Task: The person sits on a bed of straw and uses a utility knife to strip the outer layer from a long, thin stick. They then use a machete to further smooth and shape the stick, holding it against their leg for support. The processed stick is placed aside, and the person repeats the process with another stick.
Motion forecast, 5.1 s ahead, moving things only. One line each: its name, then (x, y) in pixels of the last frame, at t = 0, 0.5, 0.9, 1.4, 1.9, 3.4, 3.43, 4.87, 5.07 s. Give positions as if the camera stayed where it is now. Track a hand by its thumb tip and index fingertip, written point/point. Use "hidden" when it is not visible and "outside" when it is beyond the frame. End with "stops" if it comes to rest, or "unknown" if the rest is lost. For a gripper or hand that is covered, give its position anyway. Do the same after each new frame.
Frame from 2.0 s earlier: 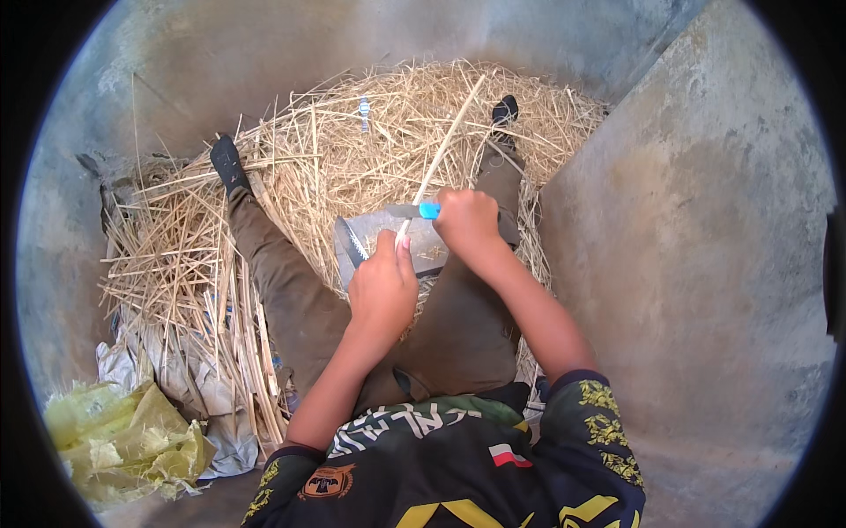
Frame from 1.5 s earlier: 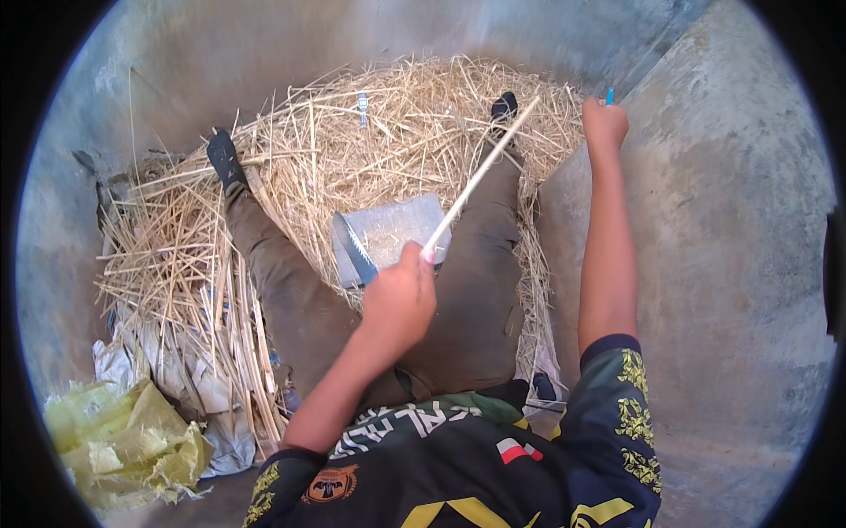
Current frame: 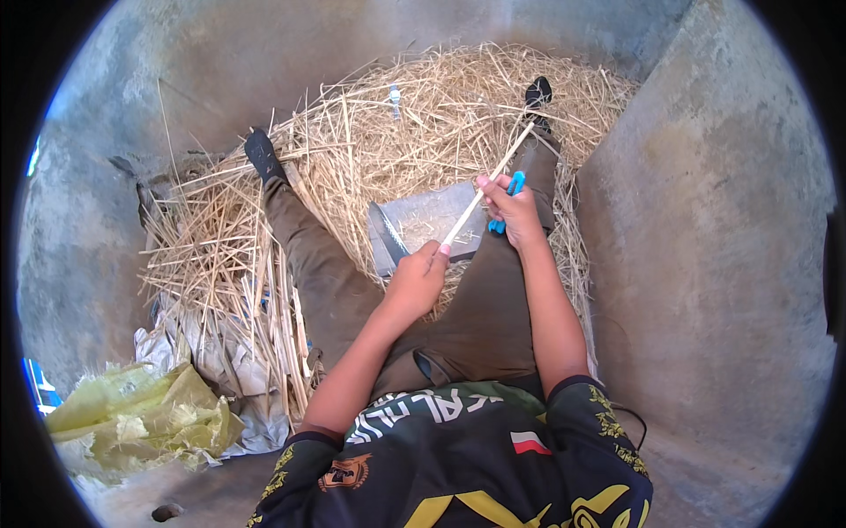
long thin bamboo stick: (485, 189) (482, 187) (485, 187) (512, 191) (510, 163) (483, 201) (482, 203) hidden (466, 201)
blue utility knife: (509, 197) (501, 200) (513, 176) (585, 131) (516, 187) (456, 270) (456, 272) (444, 275) (442, 277)
left hand: (444, 249)/(441, 264) (441, 248)/(438, 263) (446, 251)/(439, 254) (460, 265)/(454, 263) (455, 238)/(451, 270) (448, 251)/(448, 240) (447, 249)/(446, 241) (424, 236)/(428, 235) (425, 236)/(428, 236)
right hand: (479, 182)/(483, 187) (487, 173)/(478, 193) (506, 173)/(511, 186) (578, 136)/(581, 149) (511, 166)/(518, 187) (429, 277)/(443, 283) (429, 278)/(442, 284) unknown

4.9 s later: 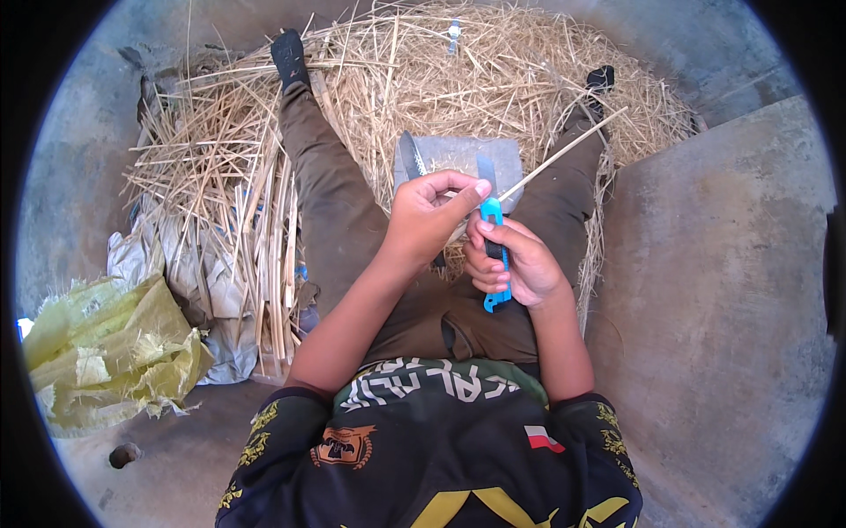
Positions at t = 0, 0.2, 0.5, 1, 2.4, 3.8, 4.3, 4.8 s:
long thin bamboo stick: hidden (545, 166) (544, 166) (536, 145) (551, 121) (615, 216) (577, 139) (573, 140)
blue utility knife: (493, 238) (493, 239) (492, 239) (553, 184) (521, 181) (719, 171) (536, 202) (538, 191)
left hand: (485, 188)/(485, 188) (486, 188)/(485, 189) (482, 192)/(484, 189) (476, 210)/(477, 229) (477, 194)/(467, 217) (510, 252)/(496, 274) (503, 214)/(494, 226) (505, 207)/(490, 217)

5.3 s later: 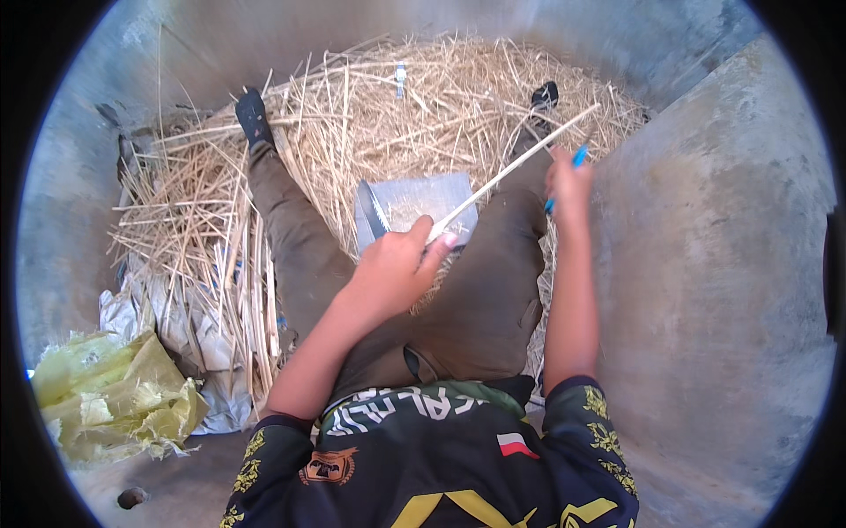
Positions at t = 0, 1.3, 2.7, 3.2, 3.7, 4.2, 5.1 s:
long thin bamboo stick: (509, 170) (414, 170) (368, 172) (359, 174) (349, 192) (343, 183) (346, 177)
blue utility knife: (571, 172) (455, 139) (396, 270) (389, 238) (382, 219) (423, 206) (432, 211)
black machete: (377, 218) (377, 218) (377, 218) (377, 218) (377, 218) (377, 218) (412, 207)
left hand: (444, 235)/(424, 239) (327, 335)/(332, 344) (379, 294)/(385, 300) (378, 292)/(383, 299) (376, 285)/(382, 295) (364, 286)/(375, 288) (358, 285)/(364, 295)
right hand: (555, 152)/(555, 166) (444, 104)/(426, 114) (389, 258)/(406, 271) (388, 234)/(396, 238) (377, 213)/(392, 221) (422, 214)/(435, 206) (428, 233)/(445, 238)

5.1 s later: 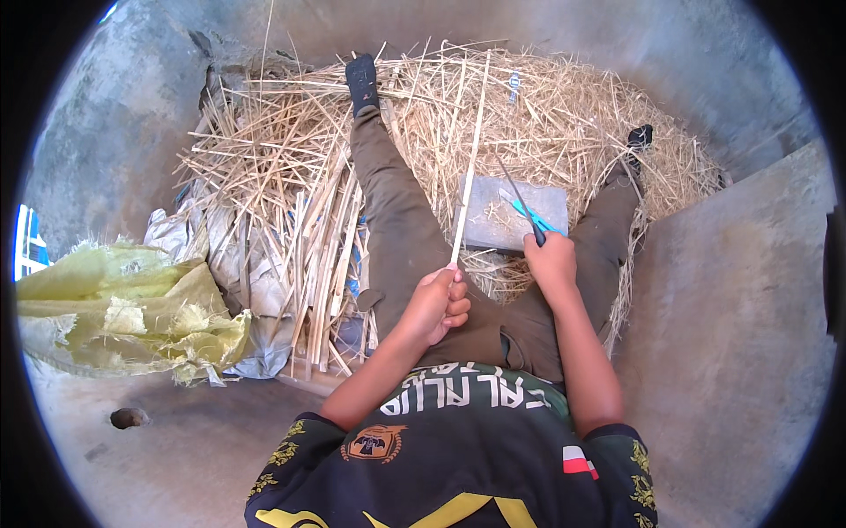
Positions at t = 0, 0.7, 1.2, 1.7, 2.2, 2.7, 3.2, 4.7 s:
long thin bamboo stick: (472, 162) (474, 166) (467, 162) (484, 172) (483, 179) (503, 115) (515, 137) (539, 151)
black machete: (524, 207) (480, 185) (441, 268) (445, 253) (471, 167) (454, 140) (542, 197) (514, 186)
left hand: (456, 266)/(460, 277) (459, 277)/(460, 293) (448, 279)/(458, 280) (461, 293)/(459, 312) (472, 291)/(469, 254) (386, 182)/(416, 215) (484, 262)/(414, 269) (503, 241)/(453, 272)
right hand: (525, 236)/(537, 244) (519, 212)/(526, 210) (499, 278)/(500, 268) (499, 245)/(507, 238) (502, 213)/(510, 219) (475, 196)/(485, 199) (506, 198)/(510, 207) (497, 203)/(505, 207)

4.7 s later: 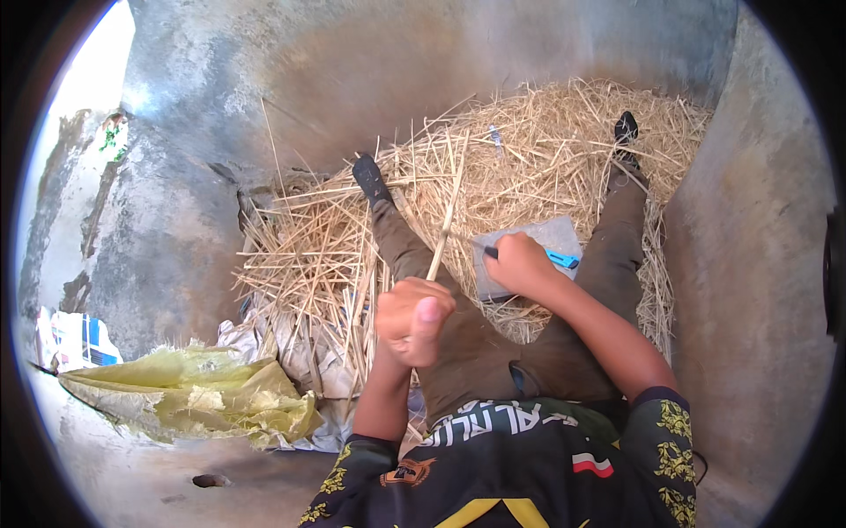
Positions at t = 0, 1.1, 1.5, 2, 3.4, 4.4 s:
long thin bamboo stick: (448, 218) (433, 223) (439, 224) (422, 220) (411, 219) (267, 103)
black machete: (473, 244) (419, 234) (448, 247) (422, 236) (366, 277) (347, 114)
left hand: (430, 299)/(420, 331) (428, 345)/(412, 362) (442, 330)/(421, 353) (412, 324)/(403, 350) (433, 371)/(384, 363) unknown
right hand: (487, 257)/(498, 258) (469, 265)/(482, 267) (486, 261)/(498, 261) (469, 259)/(484, 259) (442, 279)/(445, 270) (399, 178)/(430, 194)

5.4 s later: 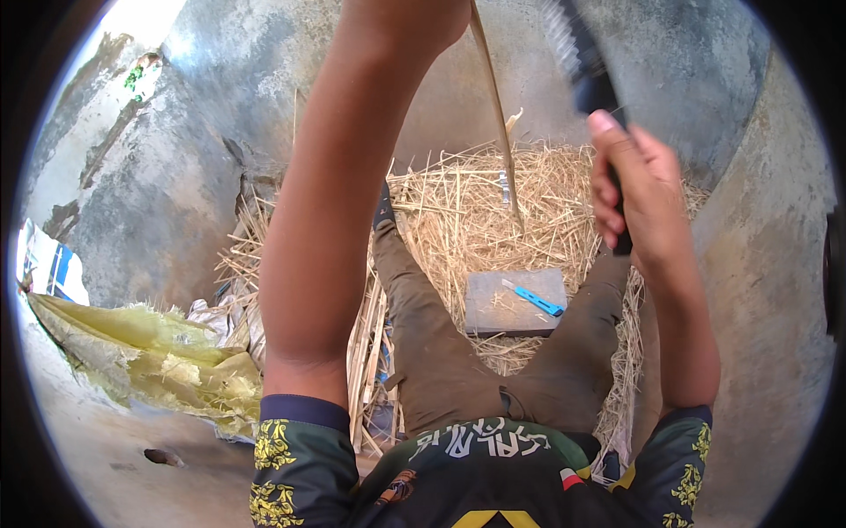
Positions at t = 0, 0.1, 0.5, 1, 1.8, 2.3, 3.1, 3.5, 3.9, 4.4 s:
long thin bamboo stick: (497, 106) (494, 105) (508, 116) (497, 121) (478, 113) (491, 125) (484, 124) (487, 114) (481, 133) (483, 133)
black machete: (592, 79) (634, 78) (539, 148) (525, 155) (597, 78) (549, 125) (636, 89) (550, 126) (509, 182) (512, 192)
right hand: (596, 121)/(602, 165) (620, 111)/(611, 154) (560, 168)/(580, 202) (550, 183)/(568, 211) (602, 109)/(607, 155) (570, 152)/(592, 193) (583, 143)/(591, 183) (574, 154)/(593, 195) (530, 218)/(547, 237) (545, 192)/(558, 216)

